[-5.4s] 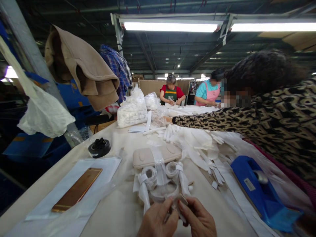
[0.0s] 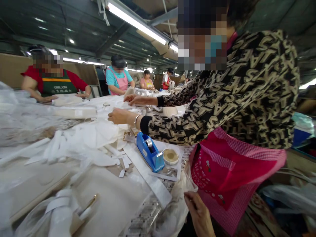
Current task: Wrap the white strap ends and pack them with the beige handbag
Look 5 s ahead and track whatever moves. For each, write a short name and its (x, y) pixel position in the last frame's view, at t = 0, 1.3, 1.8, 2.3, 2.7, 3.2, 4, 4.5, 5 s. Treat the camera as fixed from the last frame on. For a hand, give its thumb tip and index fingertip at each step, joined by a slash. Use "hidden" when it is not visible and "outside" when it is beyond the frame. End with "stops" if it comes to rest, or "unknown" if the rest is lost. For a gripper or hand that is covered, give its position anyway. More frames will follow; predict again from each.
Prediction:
translucent white wrapping sheet: hidden (174, 145) (185, 143) outside outside outside outside outside outside
right hand: (185, 199)/(182, 197) (179, 146)/(180, 147) (191, 138)/(190, 140) outside outside outside outside outside outside

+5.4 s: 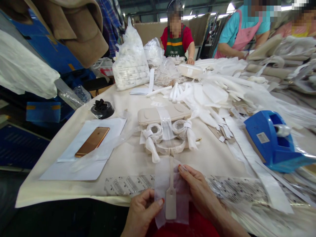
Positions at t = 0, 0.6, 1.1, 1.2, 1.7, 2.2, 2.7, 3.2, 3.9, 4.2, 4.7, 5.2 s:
beige leather strap tag: (171, 194) (175, 190) (176, 188) (175, 194) (174, 195) (173, 190) (172, 184) stops
translucent white wrapping sheet: (171, 192) (179, 191) (179, 190) (178, 195) (177, 197) (174, 191) (173, 182) (173, 177) (172, 181) stops
left hand: (164, 199)/(162, 202) (169, 205)/(174, 210) outside/(187, 208) (170, 211)/(168, 188) (179, 191)/(179, 188) (178, 190)/(177, 185) (178, 185)/(179, 185) (173, 181)/(174, 192) (174, 182)/(173, 192) (178, 185)/(178, 187) (177, 182)/(179, 190) (176, 181)/(178, 194)
right hand: (178, 166)/(173, 172) (179, 167)/(175, 174) (177, 167)/(174, 175) (176, 168)/(174, 177) (172, 167)/(175, 173) (175, 166)/(176, 167) (174, 163)/(175, 164) (181, 169)/(175, 160) (175, 165)/(176, 167) (178, 166)/(176, 164) (178, 166)/(168, 161) (170, 163)/(172, 168)

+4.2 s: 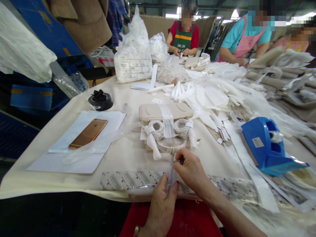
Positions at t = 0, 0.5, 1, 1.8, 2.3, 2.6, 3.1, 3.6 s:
beige leather strap tag: (171, 181) (172, 181) (172, 182) (171, 196) (171, 189) (174, 190) (170, 185) (169, 170)
translucent white wrapping sheet: (172, 179) (172, 179) (172, 180) (171, 196) (171, 189) (174, 192) (170, 185) (169, 168)
left hand: (178, 182)/(176, 184) (178, 180)/(178, 187) (178, 178)/(177, 191) (179, 222)/(180, 199) (162, 193)/(165, 182) (179, 166)/(176, 167) (172, 165)/(171, 168) (169, 167)/(169, 161)
right hand: (179, 164)/(177, 161) (179, 164)/(170, 158) (171, 161)/(172, 166) (169, 161)/(172, 164) (169, 160)/(172, 163) (170, 160)/(173, 162) (171, 162)/(171, 167) (172, 161)/(173, 168)

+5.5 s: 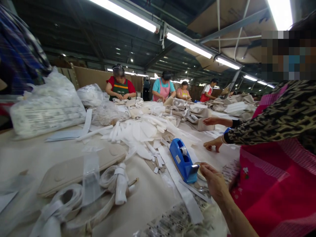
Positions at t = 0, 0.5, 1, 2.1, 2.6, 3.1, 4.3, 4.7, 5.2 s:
piece of clear tape: (197, 164) (200, 177) hidden outside outside outside hidden hidden hidden
right hand: (200, 166)/(199, 168) (199, 178)/(202, 183) outside outside outside outside outside outside outside

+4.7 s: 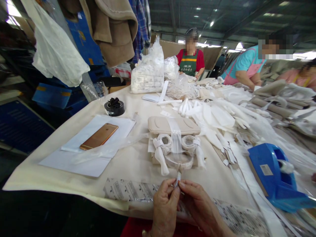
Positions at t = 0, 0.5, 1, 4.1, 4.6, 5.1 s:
left hand: (180, 187)/(178, 184) (179, 191)/(179, 182) (178, 191)/(180, 181) (153, 152)/(150, 150) (159, 131)/(160, 128) (156, 131)/(158, 128)
right hand: (179, 184)/(176, 190) (179, 191)/(181, 195) (181, 190)/(178, 193) (211, 181)/(203, 177) (211, 146)/(205, 143) (213, 154)/(207, 152)

